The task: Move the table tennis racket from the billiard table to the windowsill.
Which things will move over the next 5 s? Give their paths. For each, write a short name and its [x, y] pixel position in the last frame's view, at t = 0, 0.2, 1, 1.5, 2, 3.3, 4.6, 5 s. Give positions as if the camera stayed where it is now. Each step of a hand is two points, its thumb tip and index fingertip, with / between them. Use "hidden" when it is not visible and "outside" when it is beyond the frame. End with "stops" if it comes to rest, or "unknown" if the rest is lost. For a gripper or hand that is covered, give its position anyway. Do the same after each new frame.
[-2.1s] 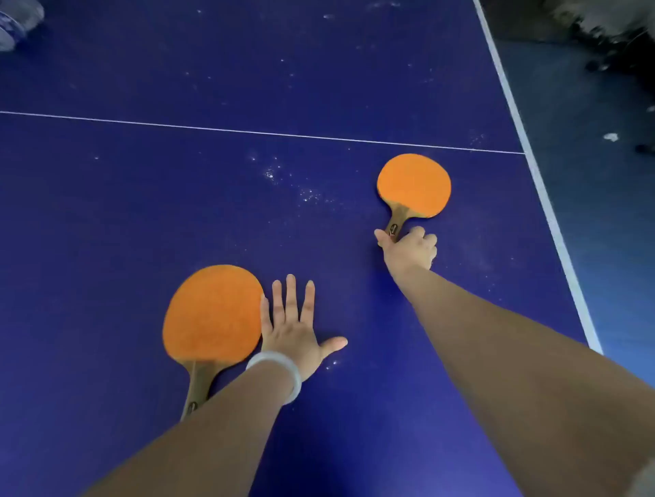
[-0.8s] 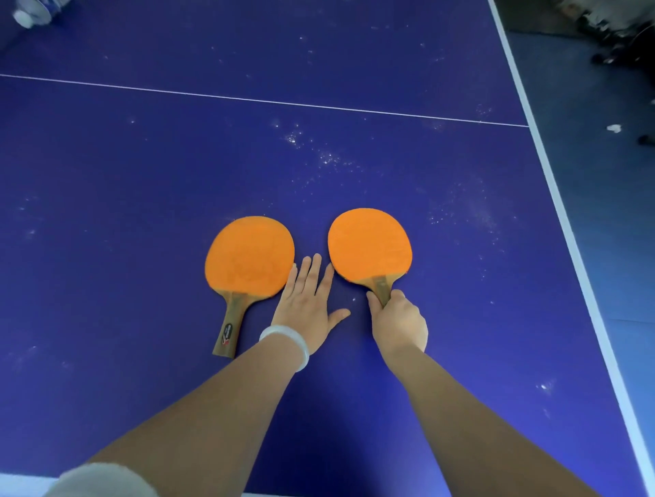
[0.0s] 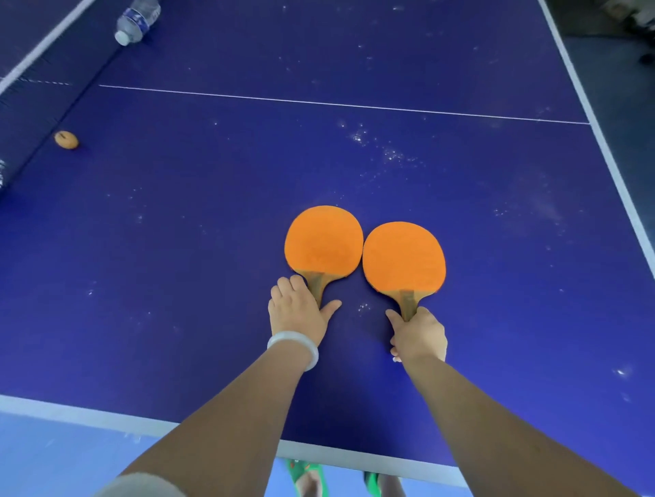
orange table tennis racket: [404, 264] [401, 266] [345, 294] [97, 462] outside hidden hidden hidden
orange table tennis racket: [323, 248] [323, 248] [251, 297] outside outside hidden hidden hidden
left hand: [338, 298]/[300, 293] [320, 292]/[301, 288] [261, 350]/[249, 364] outside outside outside unknown
right hand: [394, 310]/[406, 325] [393, 311]/[406, 325] [362, 339]/[379, 353] [201, 441]/[218, 446] outside outside unknown

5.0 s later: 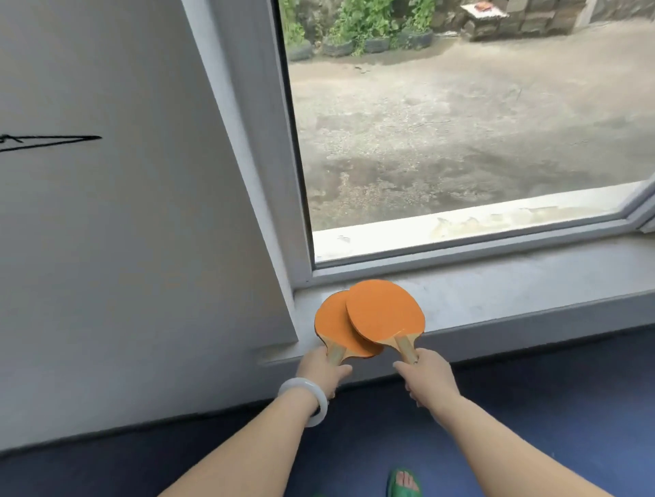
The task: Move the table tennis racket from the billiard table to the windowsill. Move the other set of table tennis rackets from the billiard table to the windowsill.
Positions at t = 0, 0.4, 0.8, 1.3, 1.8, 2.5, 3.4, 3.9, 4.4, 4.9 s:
orange table tennis racket: [387, 316] [362, 312] [351, 305] [347, 307] [344, 306] [342, 309] [344, 316] hidden hidden hidden
orange table tennis racket: [338, 327] [325, 321] [321, 321] [320, 326] [322, 330] [334, 345] [333, 381] hidden hidden hidden
left hand: [346, 366]/[337, 364] [352, 352]/[341, 357] [349, 344]/[332, 344] [337, 365]/[327, 341] [337, 365]/[325, 339] [332, 364]/[330, 338] [247, 398]/[235, 384] outside unknown
right hand: [403, 366]/[405, 372] [381, 353]/[387, 356] [364, 345]/[372, 348] [368, 344]/[365, 345] [362, 344]/[359, 345] [364, 349]/[363, 350] [279, 367]/[282, 365] outside unknown

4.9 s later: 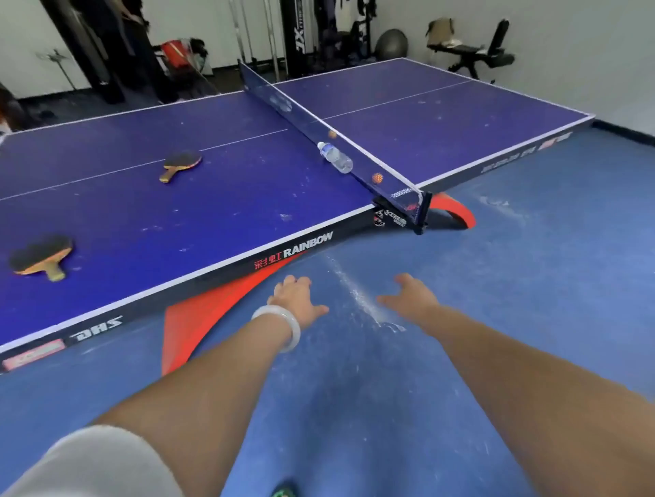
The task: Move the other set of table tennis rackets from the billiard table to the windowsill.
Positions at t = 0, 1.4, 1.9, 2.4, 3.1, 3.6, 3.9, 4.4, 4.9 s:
black racket with reddish handle: [181, 163] [181, 163] [181, 163] [181, 160] [168, 174] [175, 191] [161, 203] [112, 226] [112, 229]
left hand: [326, 306]/[306, 282] [167, 211]/[149, 211] [160, 203]/[137, 198] [164, 205]/[129, 193] [163, 204]/[131, 194] [162, 204]/[133, 196] [148, 221]/[119, 210] [80, 252]/[34, 261] [66, 260]/[42, 277]
right hand: [379, 297]/[396, 279] [181, 195]/[193, 188] [173, 183]/[185, 177] [158, 173]/[185, 170] [172, 183]/[181, 182] [178, 205]/[182, 206] [165, 217]/[170, 218] [119, 244]/[128, 241] [119, 247]/[127, 243]

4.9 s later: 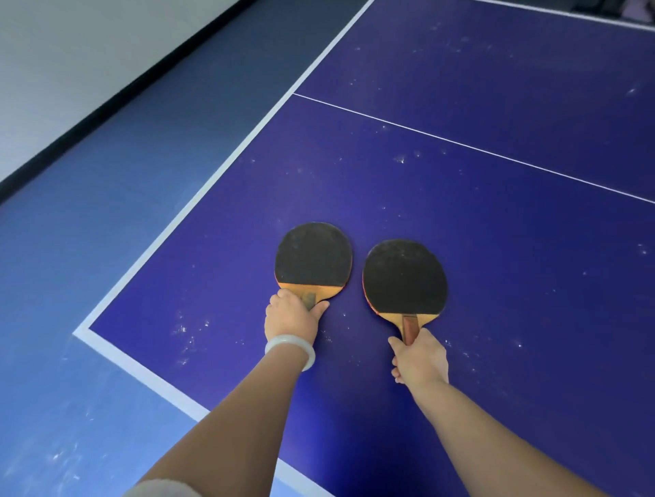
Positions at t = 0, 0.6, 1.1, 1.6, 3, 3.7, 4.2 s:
black racket with reddish handle: [405, 283] [399, 295] [387, 326] outside hidden hidden hidden
black racket with pale handle: [313, 262] [314, 281] [287, 343] outside hidden hidden hidden
left hand: [327, 301]/[291, 305] [314, 326]/[298, 332] [297, 401]/[283, 414] outside unknown
right hand: [393, 336]/[408, 343] [388, 350]/[402, 356] [397, 388]/[408, 394] outside unknown

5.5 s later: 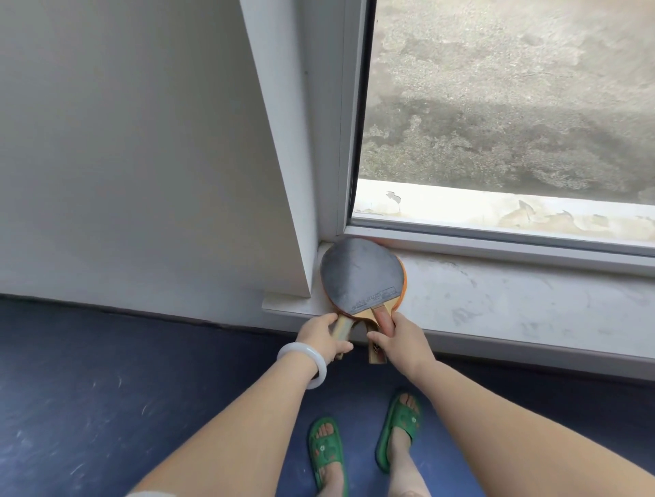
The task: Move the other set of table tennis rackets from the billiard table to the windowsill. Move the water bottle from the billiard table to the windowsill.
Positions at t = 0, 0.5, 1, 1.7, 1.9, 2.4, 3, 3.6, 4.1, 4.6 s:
left hand: [351, 344]/[339, 312] [348, 341]/[335, 310] [340, 331]/[338, 311] [306, 356]/[290, 336] [274, 413]/[252, 391] outside unknown
right hand: [369, 332]/[385, 332] [368, 335]/[383, 333] [379, 333]/[393, 327] [344, 344]/[352, 320] [306, 389]/[310, 354] outside outside unknown

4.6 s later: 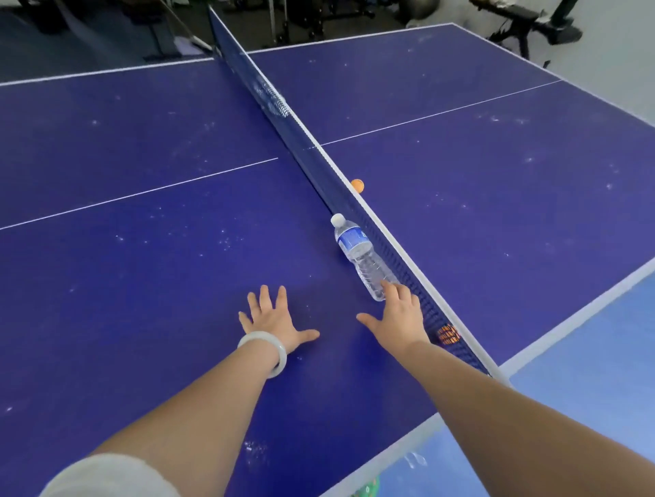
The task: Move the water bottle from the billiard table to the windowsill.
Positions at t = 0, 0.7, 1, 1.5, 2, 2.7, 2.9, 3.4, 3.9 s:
clear water bottle with blue label: [364, 258] [346, 242] [343, 256] [383, 324] [492, 495] hidden hidden hidden hidden
left hand: [318, 329]/[278, 286] [328, 322]/[272, 285] [329, 323]/[272, 286] [323, 326]/[279, 290] [396, 458]/[387, 431] unknown
right hand: [358, 311]/[385, 278] [347, 267]/[369, 253] [344, 282]/[360, 270] [370, 349]/[390, 345] outside unknown

